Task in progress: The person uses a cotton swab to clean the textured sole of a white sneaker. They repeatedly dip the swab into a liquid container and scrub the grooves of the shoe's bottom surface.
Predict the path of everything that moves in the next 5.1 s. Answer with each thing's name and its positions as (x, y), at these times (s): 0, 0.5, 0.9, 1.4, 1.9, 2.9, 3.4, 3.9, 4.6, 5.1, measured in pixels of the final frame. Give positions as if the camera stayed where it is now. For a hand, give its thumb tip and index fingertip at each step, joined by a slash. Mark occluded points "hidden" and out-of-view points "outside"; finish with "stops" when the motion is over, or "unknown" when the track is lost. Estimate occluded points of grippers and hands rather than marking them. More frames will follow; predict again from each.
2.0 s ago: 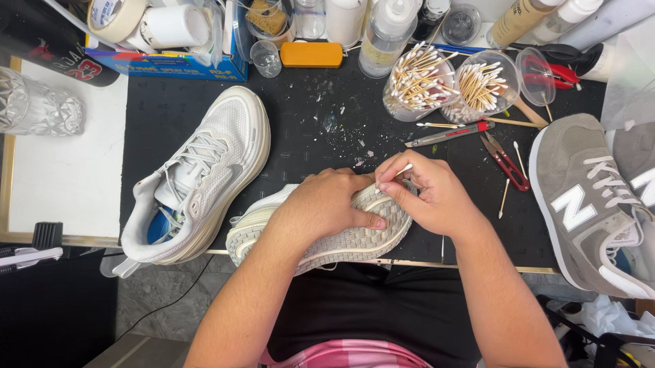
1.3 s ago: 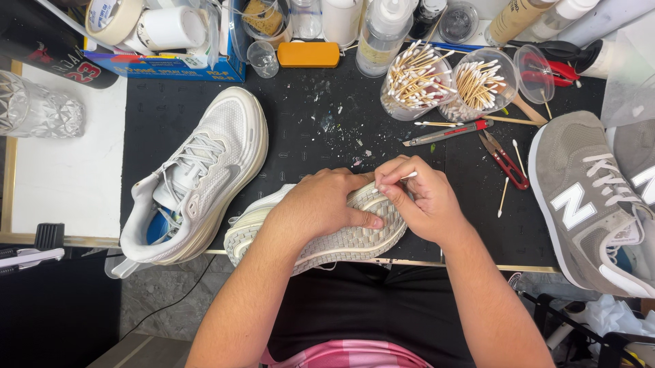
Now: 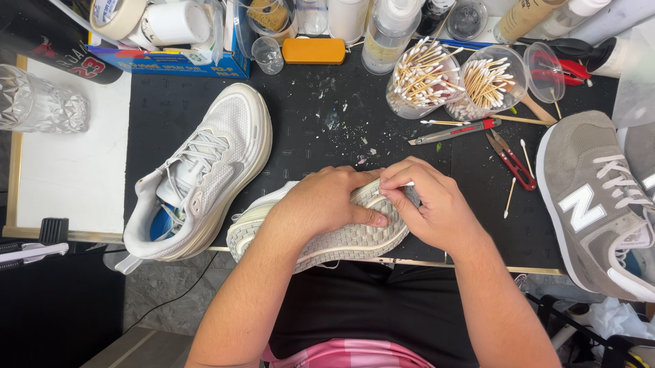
wooden cotton swab: (398, 186) (400, 190) (387, 187) (396, 182) (406, 173) outside (447, 58) (397, 188) (384, 193) (374, 200)
left hand: (386, 232)/(380, 177) (385, 230)/(381, 175) (386, 232)/(377, 183) (355, 242)/(360, 171) (302, 233)/(268, 200) (318, 204)/(306, 196) (321, 204)/(302, 193) (324, 193)/(311, 195) stops
right hand: (387, 191)/(391, 186) (379, 188)/(387, 184) (379, 192)/(380, 183) (375, 187)/(384, 182) (393, 178)/(402, 170) outside (426, 65)/(425, 66) (388, 192)/(392, 185) (374, 193)/(379, 190) (363, 198)/(369, 195)

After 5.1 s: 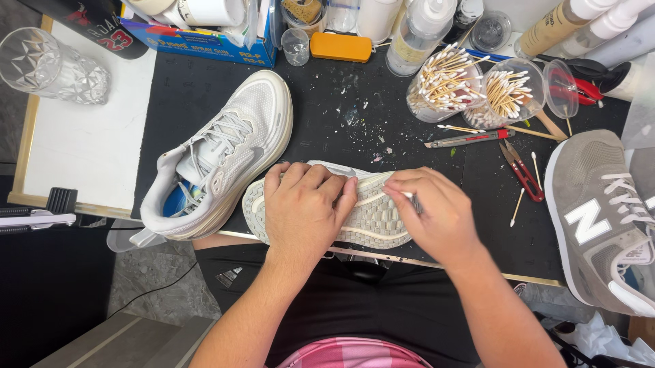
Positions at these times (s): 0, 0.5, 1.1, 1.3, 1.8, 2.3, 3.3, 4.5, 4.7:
white sneaker with textured sole: (332, 206) (332, 205) (333, 205) (335, 204) (341, 205) (343, 205) (345, 202) stops
wooden cotton swab: (400, 192) (405, 186) (410, 187) (413, 182) (443, 158) (510, 85) hidden hidden hidden
red and silver utility knife: (470, 138) (470, 138) (470, 138) (470, 138) (470, 138) (470, 138) (470, 138) (484, 147) (472, 149)
right hand: (389, 189)/(396, 186) (394, 183)/(400, 181) (403, 181)/(400, 182) (407, 180)/(404, 178) (441, 157)/(437, 148) (494, 86)/(521, 81) (464, 129)/(464, 125) (441, 144)/(449, 139) (453, 136)/(456, 134)

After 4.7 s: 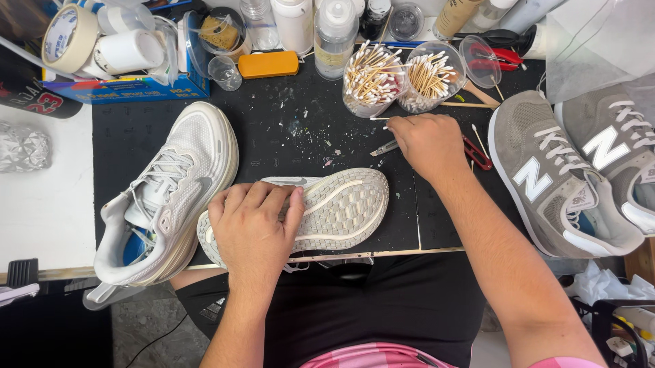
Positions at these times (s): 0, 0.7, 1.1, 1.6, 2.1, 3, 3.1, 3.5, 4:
wooden cotton swab: (387, 119) (383, 129) (401, 156) (398, 144) (393, 147) outside outside outside (366, 9)
red and silver utility knife: (401, 141) (388, 149) (409, 137) (393, 130) stops
right hand: (394, 130)/(396, 128) (391, 131)/(397, 129) (407, 162)/(413, 156) (398, 147)/(403, 143) (397, 149)/(397, 145) outside outside (373, 15)/outside (370, 12)/(370, 12)

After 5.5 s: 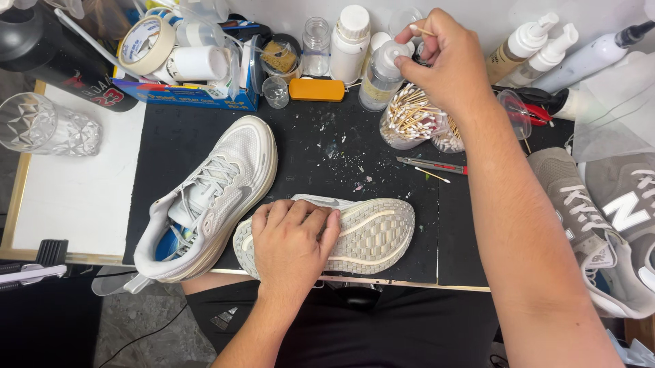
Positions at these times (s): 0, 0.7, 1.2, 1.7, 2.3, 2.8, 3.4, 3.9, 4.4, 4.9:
wooden cotton swab: (427, 32) (431, 28) (416, 33) (408, 29) (410, 27) (409, 26) (433, 26) (427, 49) (439, 63) (420, 205)
right hand: (396, 63)/(407, 43) (400, 60)/(414, 44) (398, 63)/(405, 38) (402, 62)/(409, 44) (405, 65)/(412, 46) (403, 63)/(410, 45) (427, 52)/(445, 42) (436, 54)/(441, 60) (443, 70)/(445, 80) (416, 204)/(425, 206)

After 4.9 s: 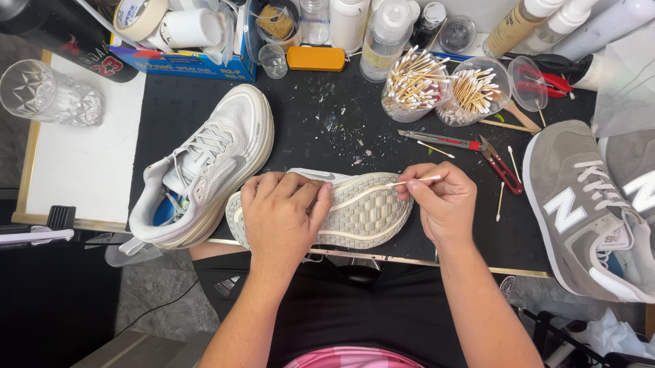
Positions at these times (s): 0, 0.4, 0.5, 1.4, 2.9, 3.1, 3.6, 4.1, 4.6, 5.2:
wooden cotton swab: (416, 181) (412, 178) (409, 177) (406, 175) (402, 180) (393, 173) (408, 166) (402, 170) (397, 182) (409, 185)
right hand: (412, 180)/(421, 182) (402, 180)/(409, 174) (399, 179)/(405, 174) (396, 178)/(401, 173) (389, 175)/(399, 179) (382, 168)/(395, 173) (397, 167)/(408, 166) (389, 171)/(401, 169) (384, 178)/(394, 176) (398, 187)/(408, 182)

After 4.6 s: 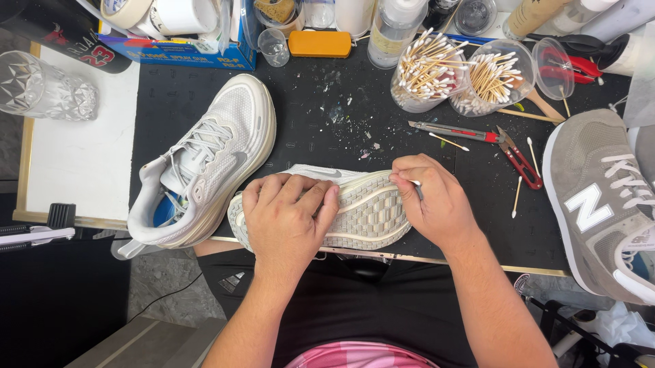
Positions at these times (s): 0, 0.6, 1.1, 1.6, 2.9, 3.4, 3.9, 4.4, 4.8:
wooden cotton swab: (407, 181) (419, 183) (407, 183) (403, 175) (405, 178) (403, 174) (403, 174) (402, 178) (475, 83)
right hand: (394, 176)/(404, 175) (407, 185)/(419, 179) (394, 182)/(404, 181) (391, 174)/(397, 172) (389, 178)/(399, 178) (390, 174)/(397, 171) (387, 175)/(397, 171) (386, 178)/(393, 176) (469, 84)/(496, 79)

